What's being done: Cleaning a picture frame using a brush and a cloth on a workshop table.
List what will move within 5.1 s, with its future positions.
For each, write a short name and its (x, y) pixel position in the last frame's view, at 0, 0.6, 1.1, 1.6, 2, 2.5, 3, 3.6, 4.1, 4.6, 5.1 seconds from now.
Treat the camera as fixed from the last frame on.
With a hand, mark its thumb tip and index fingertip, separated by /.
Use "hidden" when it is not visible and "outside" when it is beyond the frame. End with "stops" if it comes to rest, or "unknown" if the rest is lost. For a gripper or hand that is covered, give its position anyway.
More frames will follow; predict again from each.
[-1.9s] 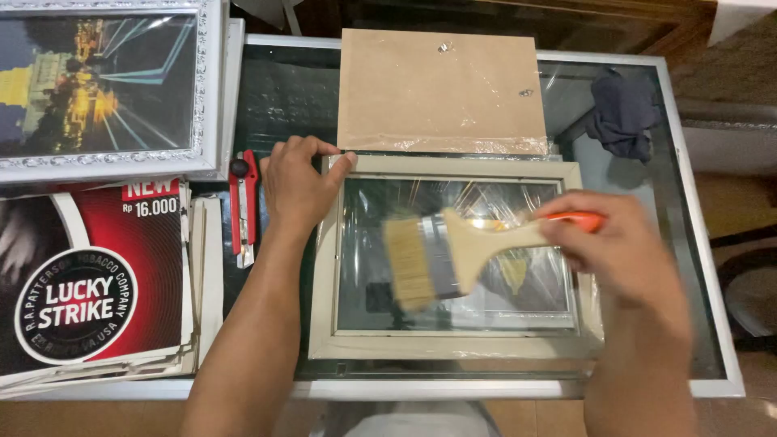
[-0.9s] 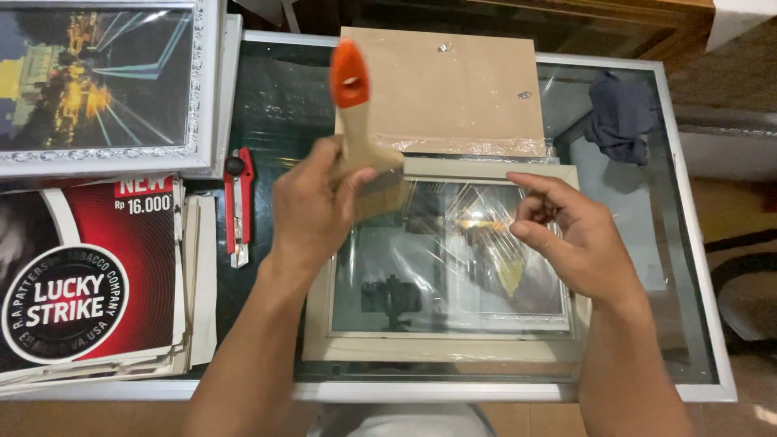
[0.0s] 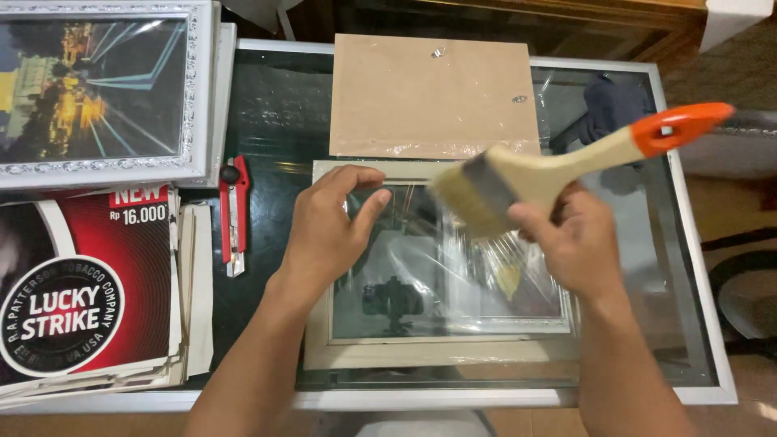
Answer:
wide paintbrush with orange-tipped wooden handle: (552, 174) (503, 227) (574, 178) (619, 145) (431, 283) (458, 249) (541, 189) (608, 191) (421, 295) (414, 250) (401, 230)
left hand: (389, 195)/(384, 180) (330, 181)/(335, 154) (342, 178)/(338, 151) (345, 180)/(341, 158) (338, 179)/(334, 156) (339, 183)/(335, 159) (338, 180)/(335, 156) (333, 180)/(332, 156) (333, 181)/(332, 160) (323, 168)/(316, 158) (319, 163)/(320, 160)
right hand: (501, 205)/(520, 219) (505, 271)/(502, 256) (548, 223)/(549, 202) (580, 180)/(598, 168) (445, 313)/(456, 307) (455, 288)/(446, 261) (559, 195)/(555, 196) (630, 178)/(614, 171) (428, 324)/(402, 308) (417, 307)/(397, 277) (402, 277)/(389, 257)

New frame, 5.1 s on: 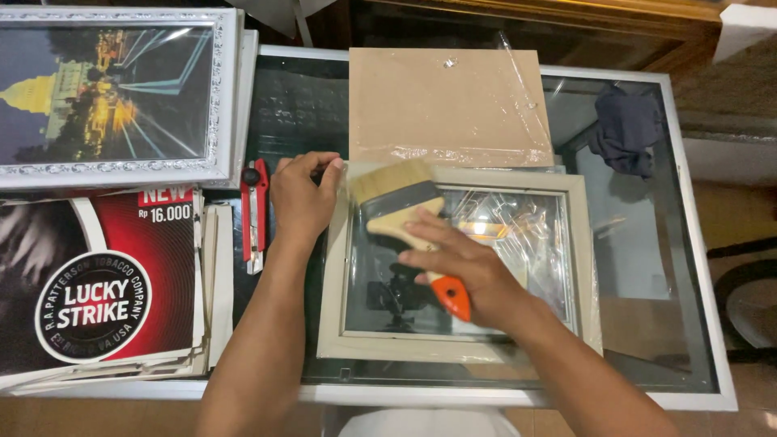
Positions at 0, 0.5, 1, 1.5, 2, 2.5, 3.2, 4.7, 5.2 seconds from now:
wide paintbrush with orange-tipped wooden handle: (415, 233) (426, 332) (641, 286) (415, 270) (652, 220) (596, 219) (561, 209) (526, 213) (452, 275)
left hand: (337, 166)/(338, 163) (340, 170)/(333, 164) (355, 176)/(334, 162) (354, 185)/(335, 162) (357, 180)/(339, 160) (357, 181)/(339, 166) (359, 182)/(340, 168) (361, 185)/(341, 169) (350, 177)/(338, 170)
right hand: (415, 278)/(404, 258) (459, 345)/(444, 328) (634, 273)/(627, 262) (423, 266)/(423, 256) (711, 207)/(701, 210) (611, 212)/(610, 207) (572, 210)/(572, 201) (551, 242)/(533, 235) (487, 300)/(473, 299)

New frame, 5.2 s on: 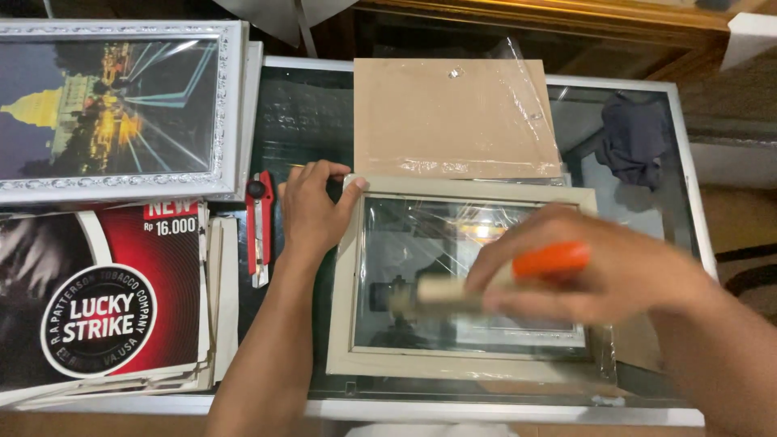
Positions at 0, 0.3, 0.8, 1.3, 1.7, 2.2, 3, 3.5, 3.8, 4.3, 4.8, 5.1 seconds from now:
wide paintbrush with orange-tipped wooden handle: (467, 286) (469, 153) (406, 173) (636, 189) (596, 379) (553, 361) (506, 203) (452, 278) (463, 179) (428, 166) (395, 171) (382, 420)
left hand: (359, 184)/(347, 177) (358, 182)/(346, 177) (341, 176)/(345, 177) (356, 179)/(345, 175) (356, 180)/(347, 176) (355, 178)/(345, 177) (357, 181)/(346, 178) (356, 180)/(346, 178) (357, 182)/(346, 179) (347, 176)/(345, 178) (338, 174)/(342, 170) (339, 173)/(341, 169)
right hand: (503, 313)/(488, 311) (480, 170)/(469, 156) (406, 179)/(402, 174) (648, 181)/(650, 183) (636, 398)/(609, 392) (574, 388)/(556, 374) (525, 205)/(510, 198) (474, 291)/(462, 289) (467, 199)/(465, 174) (424, 197)/(431, 176) (399, 206)/(395, 181) outside/(418, 434)

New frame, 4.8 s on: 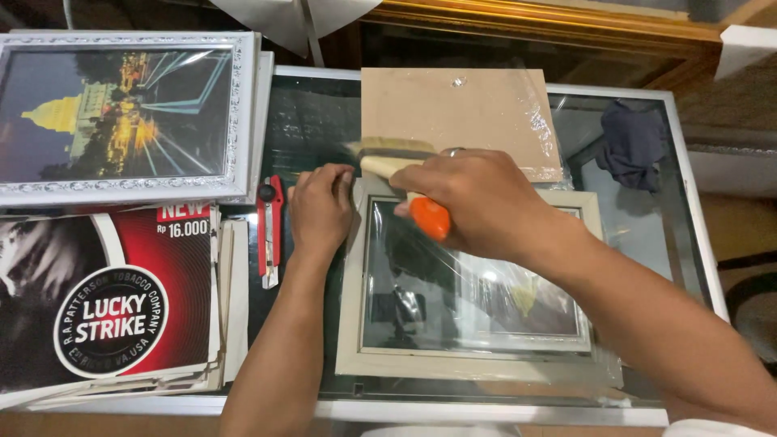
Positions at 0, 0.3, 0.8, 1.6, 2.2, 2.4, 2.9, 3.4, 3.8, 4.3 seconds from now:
wide paintbrush with orange-tipped wooden handle: (403, 176) (392, 418) (385, 338) (407, 194) (418, 194) (425, 351) (460, 292) (488, 244) (530, 199) (574, 199)
left hand: (346, 179)/(350, 175) (347, 178)/(348, 175) (353, 177)/(351, 174) (365, 188)/(358, 174) stops
right hand: (407, 210)/(403, 186) outside/(427, 432) (426, 370)/(424, 366) (418, 232)/(410, 204) (428, 227)/(422, 204) (460, 395)/(456, 382) (475, 327)/(461, 313) (512, 277)/(492, 250) (555, 236)/(534, 201) (591, 229)/(577, 202)

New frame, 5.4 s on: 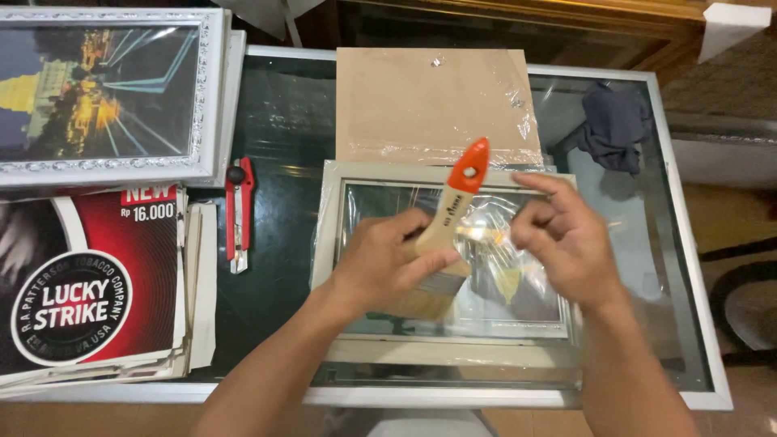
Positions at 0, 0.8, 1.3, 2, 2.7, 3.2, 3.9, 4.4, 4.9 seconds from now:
wide paintbrush with orange-tipped wooden handle: (441, 239) (431, 269) (538, 281) (376, 254) (364, 250) (524, 208) (311, 197) (526, 174) (334, 134)
left hand: (452, 263)/(432, 243) (428, 290)/(435, 252) (556, 299)/(555, 279) (389, 263)/(373, 264) (371, 259)/(367, 242) (541, 222)/(538, 204) (325, 204)/(321, 203) (544, 177)/(542, 162) (333, 159)/(342, 133)
right hand: (516, 233)/(520, 173) (554, 177)/(550, 169) (559, 171)/(547, 168) (557, 177)/(547, 172) (550, 179)/(544, 168) (581, 164)/(548, 166) (562, 173)/(547, 171) (605, 158)/(567, 154) (563, 167)/(553, 160)

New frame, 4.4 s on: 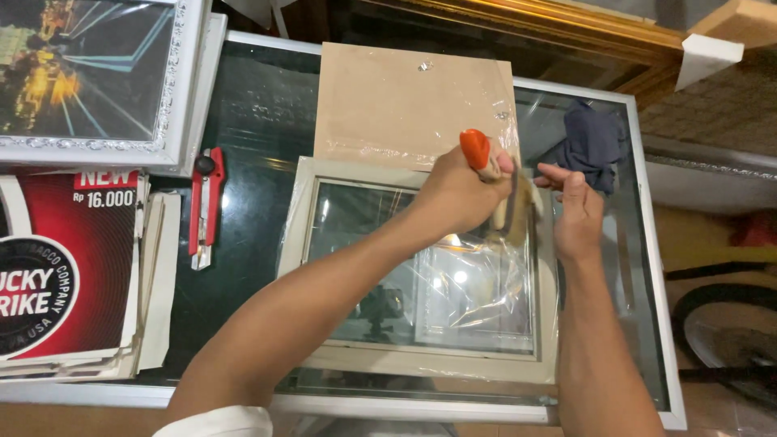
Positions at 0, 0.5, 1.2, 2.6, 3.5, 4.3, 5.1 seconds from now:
wide paintbrush with orange-tipped wooden handle: (498, 185) (299, 128) (349, 362) (471, 331) (545, 391) (599, 405) (139, 356)
left hand: (515, 189)/(514, 174) (296, 154)/(308, 129) (321, 384)/(350, 355) (458, 341)/(482, 325) (547, 412)/(547, 397) (614, 424)/(632, 388) (145, 354)/(125, 351)
right hand: (578, 174)/(542, 167) (537, 180)/(528, 173) (513, 203)/(510, 182) (513, 202)/(512, 181) (560, 175)/(529, 168) (636, 178)/(568, 148) (541, 175)/(530, 165)

